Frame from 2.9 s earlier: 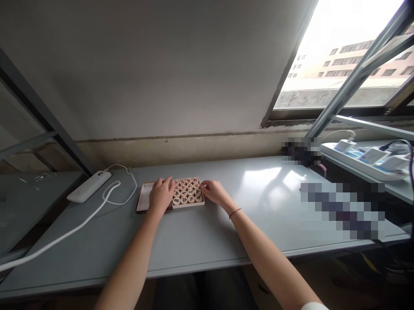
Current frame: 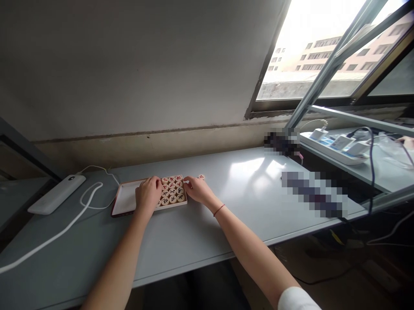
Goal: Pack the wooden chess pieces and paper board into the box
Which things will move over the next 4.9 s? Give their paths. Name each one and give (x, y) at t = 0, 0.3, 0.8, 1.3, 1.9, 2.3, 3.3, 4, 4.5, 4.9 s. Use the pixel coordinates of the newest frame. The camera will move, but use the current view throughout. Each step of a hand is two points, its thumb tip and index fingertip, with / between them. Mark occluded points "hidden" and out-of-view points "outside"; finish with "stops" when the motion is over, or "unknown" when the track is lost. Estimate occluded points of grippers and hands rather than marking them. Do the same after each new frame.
round wooden chess piece: hidden (170, 175) (200, 175) (203, 176) (199, 173) (197, 172) (198, 171) (194, 168) stops
left hand: (158, 182)/(160, 184) (168, 176)/(168, 175) (156, 178)/(158, 178) (153, 183)/(155, 182) (167, 181)/(164, 182) (161, 181)/(162, 185) stops
right hand: (186, 184)/(183, 182) (174, 186)/(172, 174) (201, 175)/(198, 173) (203, 179)/(201, 177) (198, 175)/(197, 172) (198, 176)/(196, 171) (199, 174)/(197, 167) (194, 172)/(195, 164) (186, 175)/(187, 170) (180, 180)/(181, 178)

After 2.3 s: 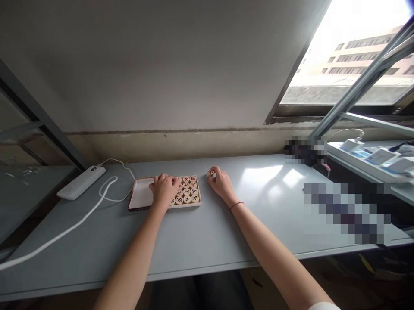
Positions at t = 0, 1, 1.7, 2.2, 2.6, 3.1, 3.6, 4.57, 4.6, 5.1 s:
round wooden chess piece: hidden hidden hidden hidden hidden (189, 174) (213, 170) stops
left hand: (176, 178)/(176, 183) (179, 179)/(179, 184) (177, 179)/(177, 184) (177, 180)/(177, 184) (178, 180)/(178, 184) (186, 177)/(186, 178) (187, 176)/(186, 175) (169, 179)/(171, 172) (168, 179)/(171, 173) (168, 181)/(171, 179)
right hand: (212, 177)/(210, 172) (213, 175)/(212, 167) (208, 172)/(209, 165) (201, 175)/(201, 170) (195, 180)/(195, 177) (193, 181)/(191, 173) (214, 171)/(212, 170) (214, 173)/(212, 169) (214, 172)/(213, 168) (198, 180)/(196, 182)

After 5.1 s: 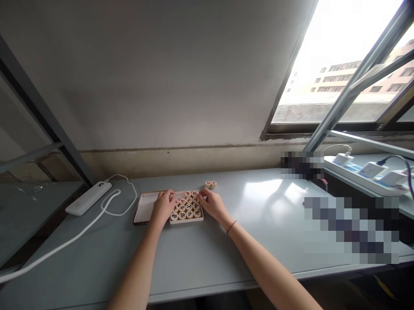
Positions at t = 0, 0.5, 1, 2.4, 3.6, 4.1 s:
round wooden chess piece: hidden hidden (194, 193) (219, 187) stops
round wooden chess piece: hidden hidden hidden (196, 193) (219, 184) (219, 184)
left hand: (172, 197)/(174, 195) (186, 193)/(185, 198) (189, 190)/(189, 191) (195, 198)/(197, 190) (192, 195)/(189, 197) (195, 193)/(193, 198)
right hand: (200, 196)/(198, 198) (200, 196)/(199, 193) (196, 197)/(193, 190) (200, 193)/(199, 190) (208, 192)/(204, 191) (202, 196)/(198, 196)

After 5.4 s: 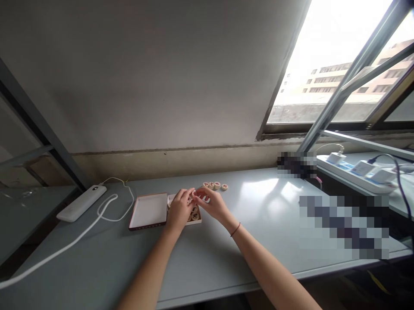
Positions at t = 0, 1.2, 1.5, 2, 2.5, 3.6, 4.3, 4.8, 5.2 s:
round wooden chess piece: (193, 194) (225, 184) stops
round wooden chess piece: hidden hidden hidden hidden hidden hidden (180, 196) (183, 190) (189, 193)
left hand: (193, 198)/(195, 189) (188, 196)/(191, 190) (185, 193)/(188, 190) (169, 196)/(174, 197) (172, 201)/(173, 207) (178, 204)/(181, 205) (182, 196)/(184, 195) (186, 189)/(184, 186) (192, 197)/(191, 189)
right hand: (197, 197)/(196, 194) (226, 188)/(224, 185) (224, 188)/(224, 186) (197, 197)/(194, 196) (191, 203)/(192, 200) (189, 207)/(185, 201) (188, 208)/(186, 193) (206, 193)/(203, 191) (202, 193)/(201, 192)

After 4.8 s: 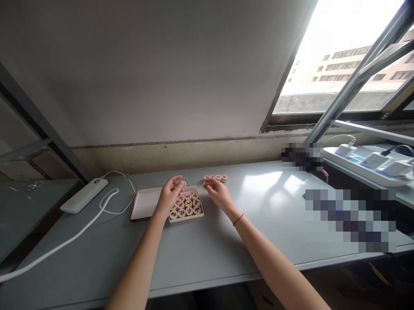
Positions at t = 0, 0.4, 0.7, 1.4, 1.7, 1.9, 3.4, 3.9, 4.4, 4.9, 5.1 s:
round wooden chess piece: (182, 183) (189, 186) (193, 189) (207, 184) stops
round wooden chess piece: hidden hidden hidden hidden hidden hidden (184, 183) (197, 191) (217, 186) stops
left hand: (185, 182)/(183, 180) (192, 190)/(191, 183) (194, 195)/(197, 187) (185, 189)/(187, 182) (182, 188)/(184, 182) (178, 190)/(182, 190) (185, 183)/(185, 181) (199, 194)/(199, 187) (192, 191)/(194, 184) (186, 189)/(188, 183) (185, 189)/(188, 184)
right hand: (206, 186)/(203, 184) (202, 186)/(201, 186) (194, 192)/(193, 189) (209, 189)/(208, 186) (210, 188)/(208, 184) (207, 186)/(207, 183) (219, 181)/(215, 181) (204, 185)/(204, 192) (222, 183)/(224, 192) (215, 192)/(222, 194) (215, 190)/(220, 192)

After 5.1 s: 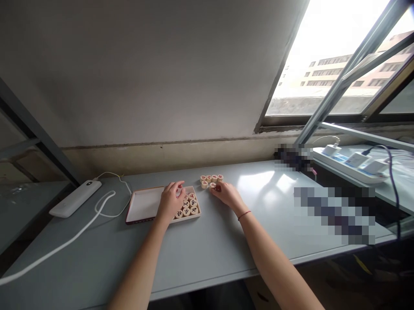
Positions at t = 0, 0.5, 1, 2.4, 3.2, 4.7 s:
round wooden chess piece: hidden hidden hidden (190, 189) (218, 186) (218, 184)
left hand: (183, 189)/(185, 184) (182, 190)/(184, 186) (181, 190)/(184, 186) (187, 187)/(186, 186) (189, 190)/(188, 183) (165, 194)/(169, 191)
right hand: (212, 190)/(217, 192) (210, 188)/(215, 189) (211, 188)/(214, 189) (202, 196)/(191, 189) (220, 186)/(221, 187) (220, 189)/(221, 191)

